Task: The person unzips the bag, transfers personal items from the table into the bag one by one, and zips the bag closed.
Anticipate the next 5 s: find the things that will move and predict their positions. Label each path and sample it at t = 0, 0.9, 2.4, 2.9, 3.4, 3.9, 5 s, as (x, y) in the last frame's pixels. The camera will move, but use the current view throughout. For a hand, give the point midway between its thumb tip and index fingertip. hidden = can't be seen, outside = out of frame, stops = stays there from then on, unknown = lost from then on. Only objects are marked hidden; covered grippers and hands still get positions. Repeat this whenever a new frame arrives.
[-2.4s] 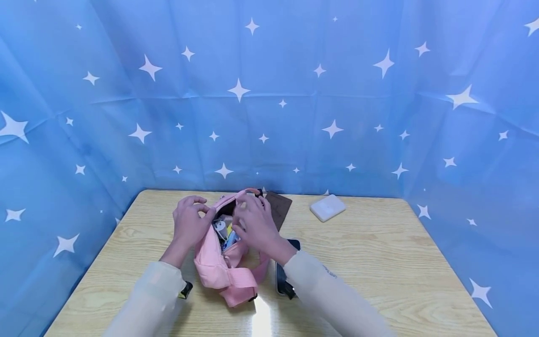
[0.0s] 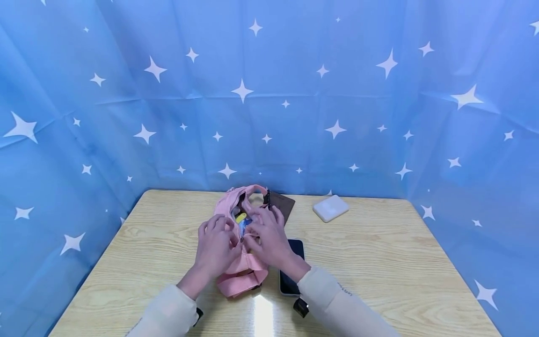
pink waist bag: (236, 239) (238, 238) (243, 237) (247, 249) (241, 253) (244, 258) (243, 258)
left hand: (244, 248) (247, 247) (240, 256) (256, 251) (242, 216) stops
right hand: (254, 236) (259, 222) (275, 216) (257, 227) (263, 213) (251, 204) (261, 210)

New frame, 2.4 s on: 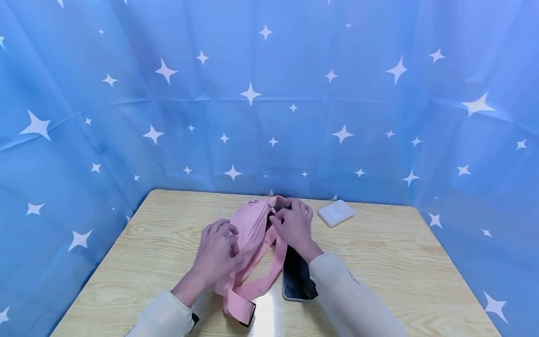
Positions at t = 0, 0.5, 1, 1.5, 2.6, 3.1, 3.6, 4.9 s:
pink waist bag: (248, 240) (252, 252) (246, 256) (249, 260) (248, 261) (246, 262) (246, 263) (247, 256)
left hand: (245, 259) (261, 253) (247, 218) (246, 217) (248, 215) (253, 211) (251, 209) (249, 204)
right hand: (280, 219) (262, 229) (269, 215) (256, 206) (267, 213) (264, 211) (261, 222) (262, 249)

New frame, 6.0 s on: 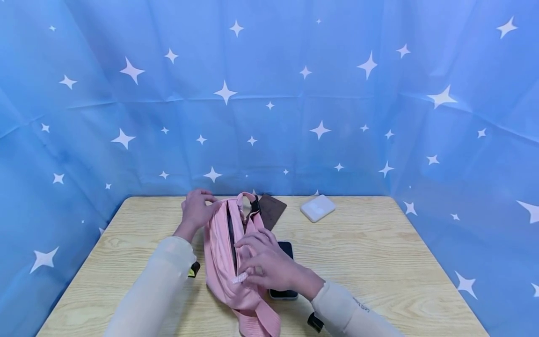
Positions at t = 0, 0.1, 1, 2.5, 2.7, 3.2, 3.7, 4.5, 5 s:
pink waist bag: (229, 255) (229, 255) (229, 255) (216, 253) (212, 253) stops
left hand: (225, 203) (225, 203) (228, 203) (201, 214) (199, 212) (200, 219) stops
right hand: (249, 279) (251, 275) (245, 242) (250, 240) (249, 243) (251, 236) (278, 219) (274, 223) (285, 220)

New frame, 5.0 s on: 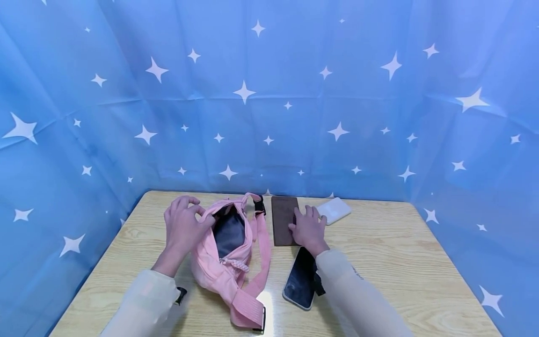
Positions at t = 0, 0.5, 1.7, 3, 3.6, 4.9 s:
pink waist bag: (224, 250) (224, 250) (229, 250) (235, 251) stops
brown long wallet: (285, 221) (287, 220) (288, 212) (255, 217) (254, 218) (246, 231)
left hand: (215, 218) (216, 218) (224, 210) (239, 207) (239, 209) (243, 210)
right hand: (299, 221) (295, 233) (308, 211) (264, 227) (268, 221) (251, 222)

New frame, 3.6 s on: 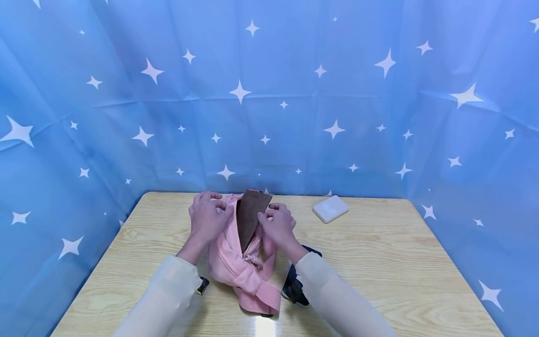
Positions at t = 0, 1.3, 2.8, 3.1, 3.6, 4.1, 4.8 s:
brown long wallet: (251, 217) (244, 230) (234, 226) stops
right hand: (266, 220) (248, 221) (328, 224) (339, 218) (343, 215) (340, 219) (330, 221)

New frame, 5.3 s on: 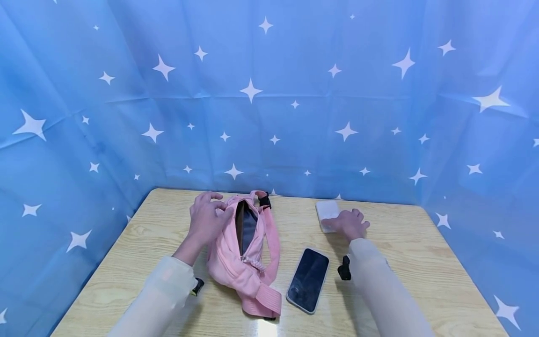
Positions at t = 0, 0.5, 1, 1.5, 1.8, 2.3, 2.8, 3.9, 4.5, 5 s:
white power bank: (328, 215) (326, 217) (322, 220) (305, 213) (291, 209) (266, 208) (257, 210) hidden hidden hidden
left hand: (236, 210) (237, 210) (237, 209) (240, 207) (242, 204) (246, 197) (249, 195) (243, 198) (238, 202) (238, 203)
right hand: (338, 226) (340, 221) (336, 224) (321, 214) (304, 213) (279, 212) (264, 218) (255, 222) (287, 218) (325, 249)

